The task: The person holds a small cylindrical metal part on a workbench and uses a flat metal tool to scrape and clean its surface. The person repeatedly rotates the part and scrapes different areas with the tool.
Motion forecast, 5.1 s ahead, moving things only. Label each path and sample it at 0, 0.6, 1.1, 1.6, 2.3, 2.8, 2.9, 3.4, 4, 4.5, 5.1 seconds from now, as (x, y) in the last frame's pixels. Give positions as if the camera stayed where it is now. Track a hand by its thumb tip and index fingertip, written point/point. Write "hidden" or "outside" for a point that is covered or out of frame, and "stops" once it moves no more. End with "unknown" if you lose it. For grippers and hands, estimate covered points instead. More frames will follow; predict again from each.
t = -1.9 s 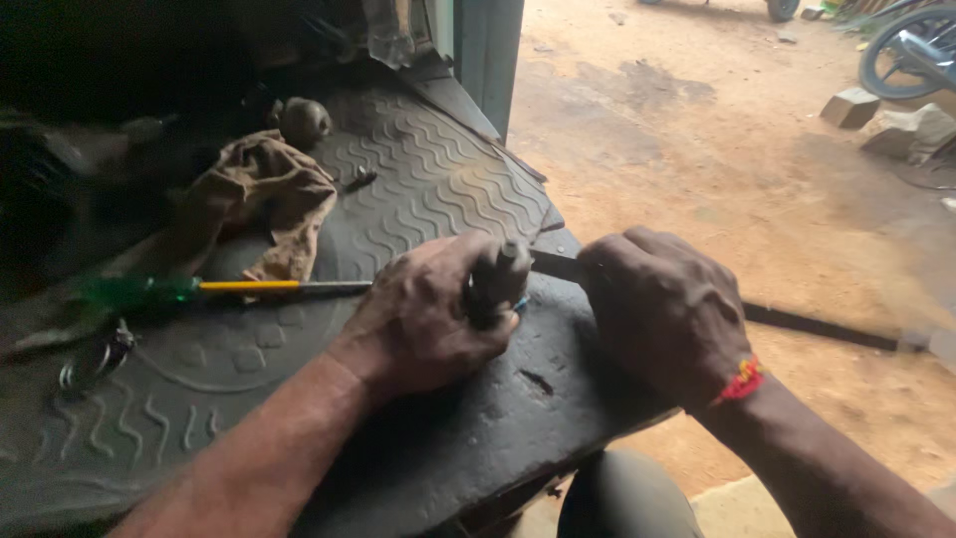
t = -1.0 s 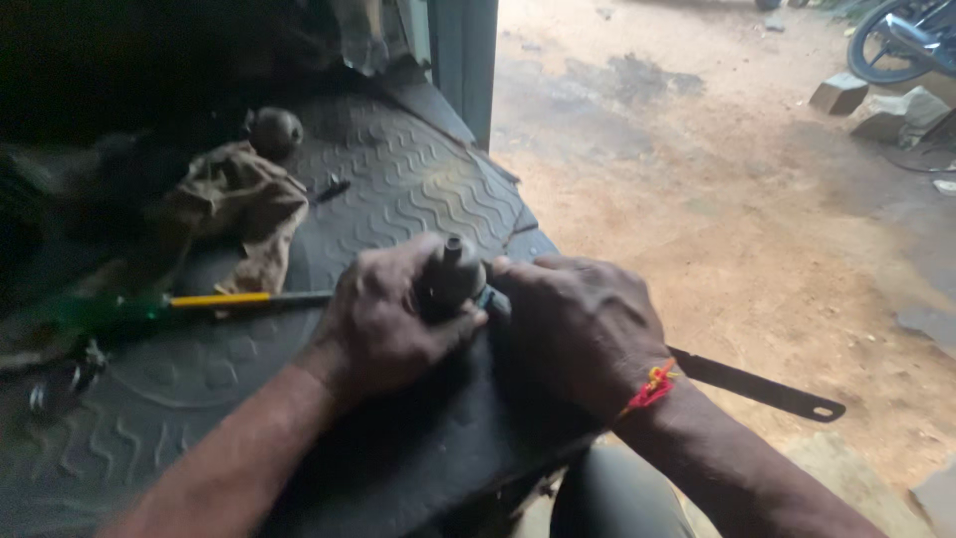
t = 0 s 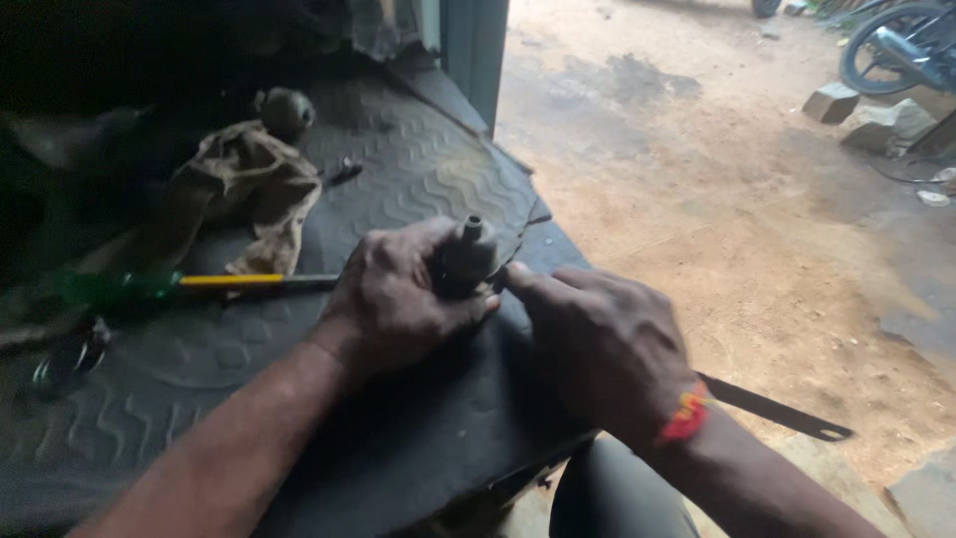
flat metal hacksaw blade: (698, 381) (678, 360) (704, 367) (725, 372) (706, 387) (723, 412) (737, 420) (730, 414) (753, 403) (703, 371) (695, 388)
left hand: (491, 297)/(481, 253) (494, 300)/(494, 257) (486, 317)/(478, 269) (488, 313)/(480, 270) (487, 305)/(478, 263) (470, 279)/(475, 252) (469, 280)/(480, 246) (468, 273)/(473, 234) (453, 269)/(462, 242) (453, 274)/(475, 224) (461, 272)/(476, 229)
right hand: (534, 300)/(506, 270) (525, 293)/(494, 270) (524, 300)/(501, 257) (539, 311)/(512, 270) (533, 314)/(520, 269) (546, 348)/(536, 305) (535, 349)/(538, 290) (525, 335)/(517, 303) (562, 314)/(558, 278) (524, 297)/(512, 279) (522, 316)/(519, 287)

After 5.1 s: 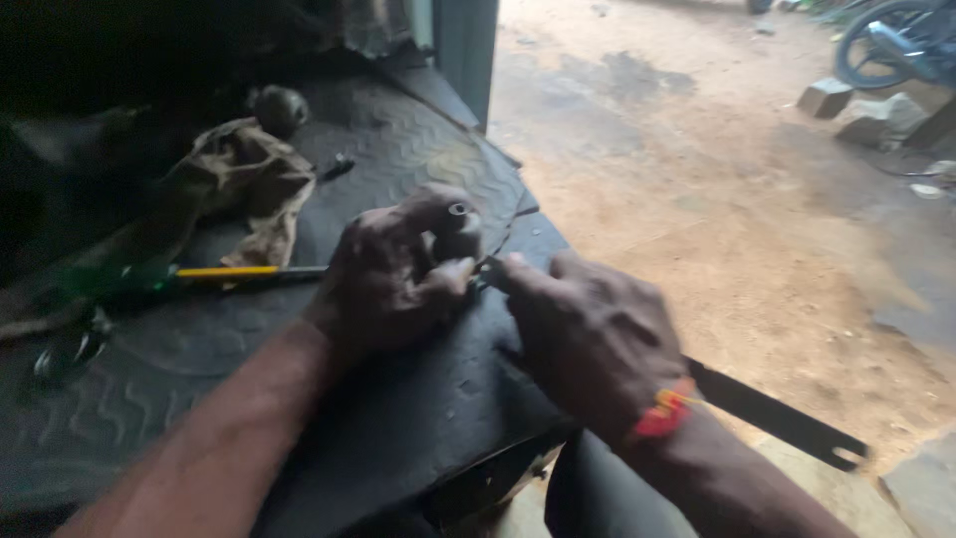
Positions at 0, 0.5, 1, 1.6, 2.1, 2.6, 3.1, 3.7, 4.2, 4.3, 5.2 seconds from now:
small cylindrical metal part with nozzle: (459, 247) (455, 243) (454, 236) (452, 249) (448, 258) (439, 248) (419, 257) (424, 269) (418, 267) stops
flat metal hacksaw blade: (686, 369) (684, 384) (689, 385) (670, 359) (687, 363) (680, 348) (662, 283) (591, 233) (572, 220) (623, 212) (581, 218)
left hand: (456, 260)/(471, 219) (464, 257)/(464, 215) (464, 256)/(462, 221) (447, 265)/(460, 213) (478, 267)/(463, 224) (457, 255)/(455, 235) (414, 188)/(423, 221) (425, 201)/(433, 229) (412, 203)/(423, 235) (416, 203)/(427, 237) (431, 224)/(448, 225)
right hand: (517, 303)/(514, 275) (521, 300)/(508, 275) (518, 315)/(510, 280) (511, 280)/(498, 262) (537, 282)/(536, 243) (531, 275)/(523, 256) (518, 289)/(504, 270) (481, 288)/(446, 268) (473, 275)/(440, 262) (499, 274)/(469, 262) (470, 279)/(437, 265)

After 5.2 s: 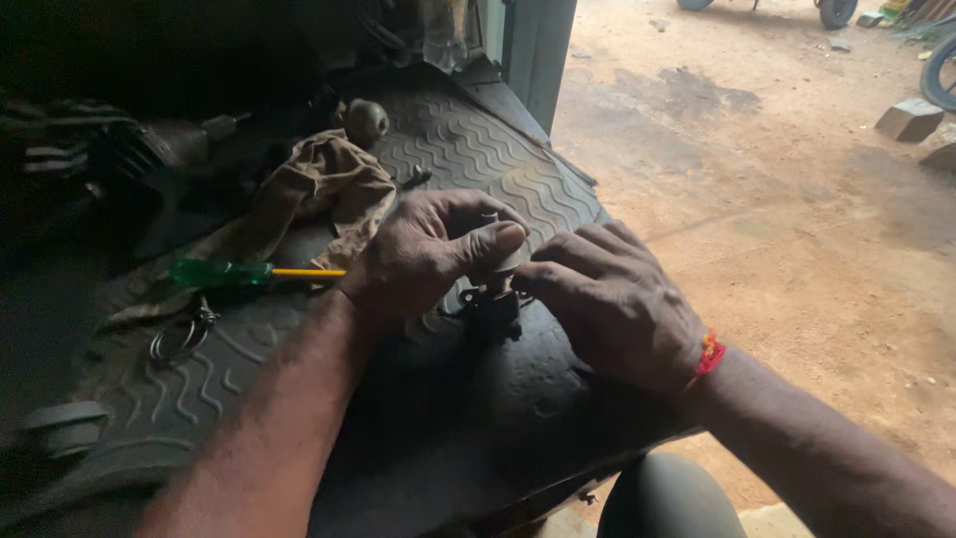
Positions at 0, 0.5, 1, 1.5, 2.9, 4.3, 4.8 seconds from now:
small cylindrical metal part with nozzle: (493, 279) (496, 268) (512, 251) (501, 243) (494, 247) (521, 257) (536, 289)
flat metal hacksaw blade: (665, 236) (713, 246) (706, 249) (714, 260) (717, 313) (761, 341) (767, 365)
left hand: (513, 236)/(524, 237) (484, 226)/(497, 208) (527, 264)/(538, 209) (530, 247)/(504, 224) (527, 267)/(511, 242) (534, 282)/(541, 241) (521, 239)/(541, 237)
right hand: (546, 291)/(515, 276) (586, 241)/(573, 235) (588, 245)/(567, 229) (589, 244)/(576, 224) (591, 219)/(578, 198) (595, 283)/(588, 267) (609, 302)/(595, 268)

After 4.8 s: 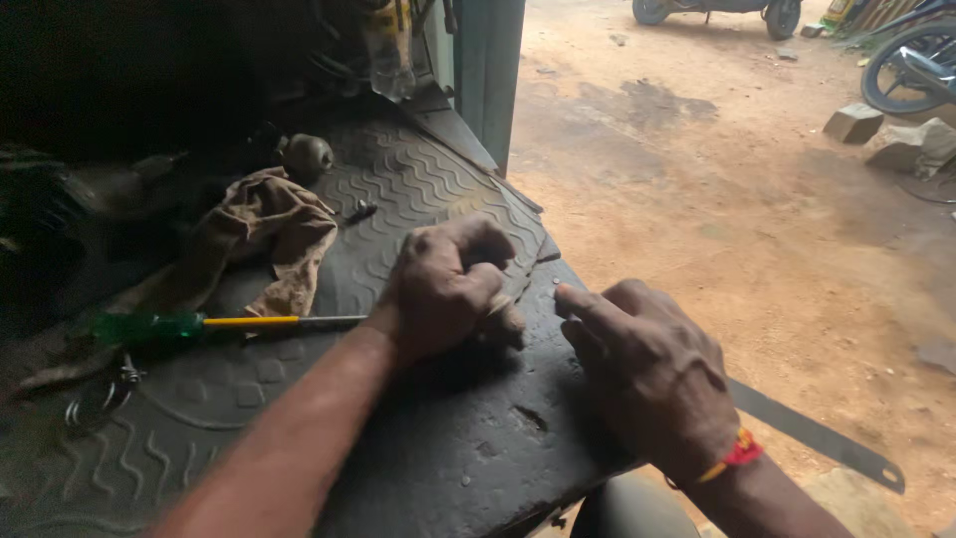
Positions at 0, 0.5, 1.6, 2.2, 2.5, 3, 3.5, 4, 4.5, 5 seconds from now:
small cylindrical metal part with nozzle: (500, 318) (520, 316) (523, 315) (519, 305) (520, 303) (524, 312) (523, 312) (523, 311) (520, 311) (511, 303)
flat metal hacksaw blade: (732, 392) (760, 411) (762, 399) (752, 416) (755, 415) (751, 396) (756, 389) (801, 424) (748, 385) (742, 377)
left hand: (483, 268)/(504, 264) (508, 270)/(515, 245) (502, 262)/(507, 242) (492, 255)/(496, 247) (492, 251)/(498, 236) (500, 270)/(501, 274) (521, 271)/(506, 267) (497, 257)/(500, 254) (513, 247)/(509, 222) (489, 325)/(502, 273)
right hand: (574, 329)/(560, 295) (584, 351)/(565, 319) (576, 331)/(564, 310) (561, 336)/(541, 312) (573, 340)/(549, 311) (559, 324)/(551, 301) (568, 321)/(560, 303) (584, 334)/(569, 310) (576, 318)/(566, 295) (572, 303)/(573, 292)

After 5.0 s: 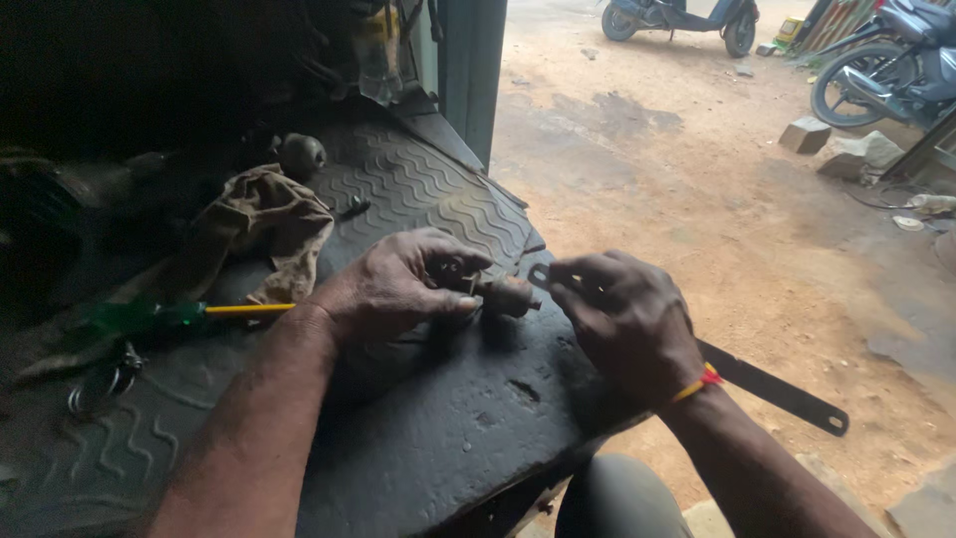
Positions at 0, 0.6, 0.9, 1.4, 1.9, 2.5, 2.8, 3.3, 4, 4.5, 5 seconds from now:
small cylindrical metal part with nozzle: (493, 293) (502, 292) (507, 290) (510, 283) (511, 285) (516, 282) (517, 279) (522, 279) (526, 279) (517, 274) (520, 271)
flat metal hacksaw blade: (699, 351) (687, 351) (690, 348) (688, 349) (693, 360) (688, 349) (684, 343) (686, 315) (700, 380) (589, 265) (552, 263)
left hand: (473, 313)/(484, 266) (495, 322)/(503, 275) (512, 312)/(517, 286) (515, 280)/(497, 260) (518, 292)/(510, 269) (529, 312)/(513, 278) (529, 309)/(518, 282) (537, 309)/(523, 282) (531, 302)/(514, 267) (520, 301)/(497, 262) (502, 280)/(504, 256)
right hand: (549, 291)/(550, 282) (549, 278)/(551, 272) (549, 272)/(551, 266) (556, 266)/(557, 262) (578, 260)/(576, 243) (556, 265)/(551, 256) (554, 262)/(550, 258) (553, 247)/(541, 248) (560, 275)/(550, 255) (600, 283)/(600, 262) (563, 274)/(539, 252)

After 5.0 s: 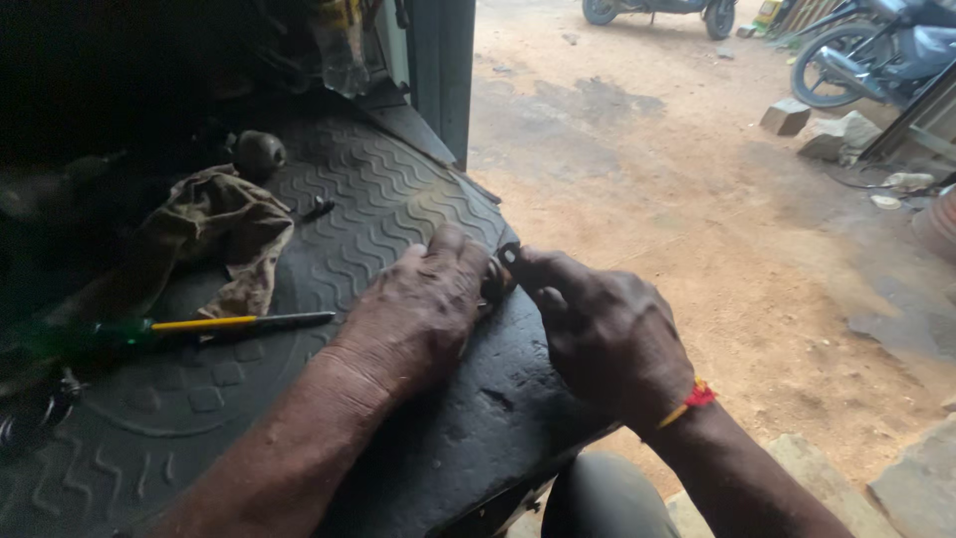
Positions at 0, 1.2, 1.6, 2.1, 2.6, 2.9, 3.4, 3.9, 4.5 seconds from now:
small cylindrical metal part with nozzle: (494, 281) (481, 275) (480, 277) (473, 281) (500, 278) (500, 277) (504, 275) (511, 282) (499, 279)
flat metal hacksaw blade: (527, 273) (512, 244) (506, 248) (502, 236) (523, 246) (507, 245) (510, 246) (520, 250) (533, 262)
left hand: (475, 291)/(478, 265) (482, 301)/(455, 267) (485, 296)/(473, 261) (488, 295)/(445, 224) (469, 287)/(457, 251) (483, 288)/(478, 253) (499, 279)/(490, 261) (486, 288)/(497, 273) (505, 303)/(464, 214)
right hand: (539, 286)/(514, 261) (520, 245)/(499, 233) (526, 261)/(510, 260) (518, 250)/(491, 231) (520, 273)/(513, 247) (517, 249)/(514, 241) (514, 246)/(516, 241) (518, 251)/(515, 244) (558, 298)/(529, 249)

